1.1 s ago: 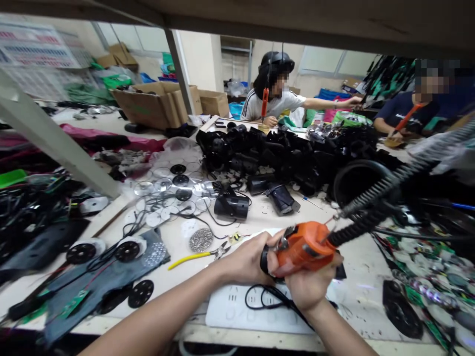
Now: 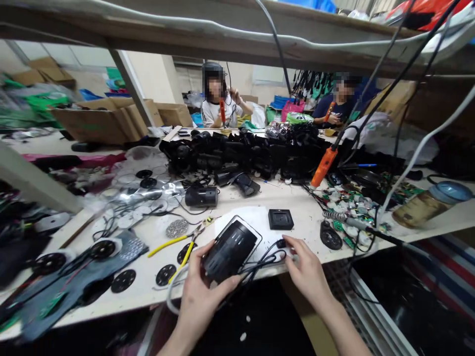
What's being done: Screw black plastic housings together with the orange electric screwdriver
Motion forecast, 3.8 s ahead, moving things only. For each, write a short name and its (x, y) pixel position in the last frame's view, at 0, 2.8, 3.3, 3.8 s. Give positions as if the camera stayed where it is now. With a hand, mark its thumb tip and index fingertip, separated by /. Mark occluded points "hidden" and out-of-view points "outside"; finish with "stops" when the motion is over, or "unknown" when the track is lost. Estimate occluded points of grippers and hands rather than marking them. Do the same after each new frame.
black plastic housing with bracket and cord: (201, 197) (202, 197) (180, 186) (204, 212)
left hand: (235, 269)/(212, 244) (200, 183)/(188, 186) (164, 175)/(180, 167) (202, 195)/(211, 193)

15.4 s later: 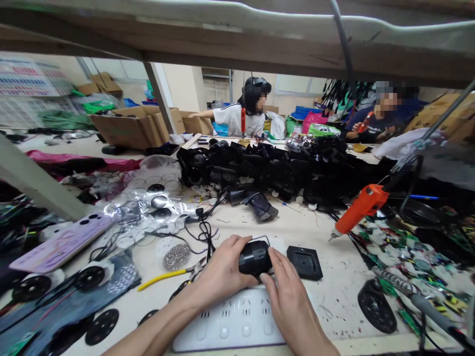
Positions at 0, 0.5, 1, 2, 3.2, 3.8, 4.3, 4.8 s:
orange electric screwdriver: (360, 209) (360, 209) (354, 204) (324, 242) hidden (284, 207) (275, 208) (302, 212)
black plastic housing with bracket and cord: (255, 258) (252, 257) (261, 262) (264, 263) (265, 264) (267, 265) (265, 263) (269, 265)
left hand: (254, 279)/(253, 238) (257, 286)/(250, 238) (265, 293)/(259, 240) (273, 284)/(269, 251) (276, 285)/(268, 252) (280, 290)/(267, 251) (279, 288)/(267, 251) (281, 288)/(272, 249)
right hand: (266, 271)/(266, 247) (275, 263)/(276, 244) (333, 206)/(346, 206) (367, 247)/(299, 223) unknown

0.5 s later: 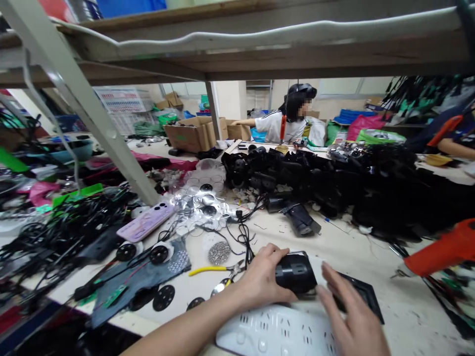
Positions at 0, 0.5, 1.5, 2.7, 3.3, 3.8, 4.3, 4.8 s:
orange electric screwdriver: (442, 249) (449, 240) (428, 290) hidden (352, 229) (339, 229) (384, 242) (321, 222)
black plastic housing with bracket and cord: (295, 273) (306, 282) (309, 283) (309, 285) (312, 287) (309, 284) (315, 288) (292, 283)
left hand: (301, 308)/(292, 252) (313, 319)/(303, 256) (320, 312)/(315, 271) (324, 314)/(313, 273) (329, 322)/(312, 271) (328, 320)/(312, 271) (331, 320)/(318, 270) (287, 308)/(285, 255)
right hand: (323, 288)/(324, 266) (408, 237)/(430, 239) outside/(371, 252) unknown

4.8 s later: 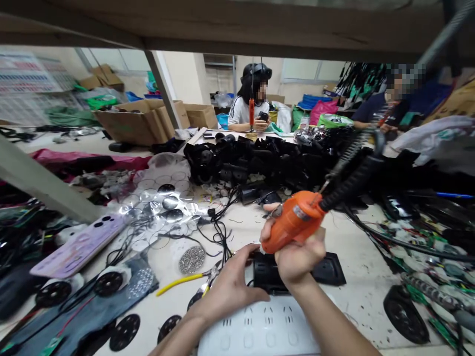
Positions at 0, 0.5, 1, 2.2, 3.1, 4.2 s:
orange electric screwdriver: (293, 222) (273, 216) (304, 225) (361, 212) (405, 226) (405, 226)
black plastic housing with bracket and cord: (270, 273) (268, 274) (271, 274) (277, 270) (268, 265) (263, 266)
left hand: (267, 299)/(261, 247) (269, 306)/(261, 248) (270, 301)/(265, 255) (265, 295)/(263, 251) (252, 287)/(257, 247) (258, 285)/(253, 250)
right hand: (313, 221)/(270, 212) (292, 215)/(260, 210) (326, 227)/(279, 217) (387, 214)/(344, 201) (265, 272)/(287, 243) (294, 254)/(312, 232)

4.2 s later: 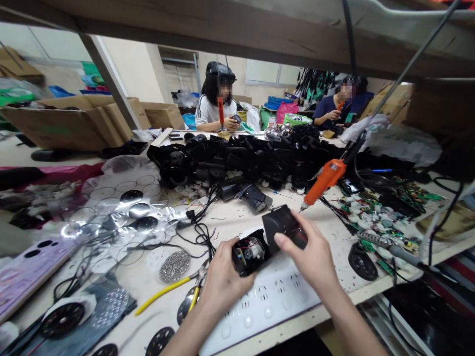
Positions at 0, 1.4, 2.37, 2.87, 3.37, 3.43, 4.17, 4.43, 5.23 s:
black plastic housing with bracket and cord: (251, 253) (231, 235) (256, 260) (254, 256) (255, 255) (255, 255) (255, 256) (256, 257) (241, 240)
black half-shell housing cover: (284, 228) (263, 226) (268, 224) stops
round clear lens with black rim: hidden hidden (289, 210) outside (317, 331) (315, 330) (315, 346) (309, 343) hidden
left hand: (248, 272)/(239, 242) (239, 249)/(213, 233) (250, 278)/(243, 246) (254, 274)/(239, 243) (258, 272)/(240, 241) (258, 272)/(241, 241) (258, 274)/(241, 241) (258, 274)/(241, 241) (248, 259)/(225, 231)
right hand: (278, 233)/(290, 212) (256, 236)/(262, 212) (290, 214)/(291, 203) outside (311, 332)/(312, 327) (308, 326)/(310, 322) (310, 350)/(303, 332) (306, 352)/(302, 325) unknown

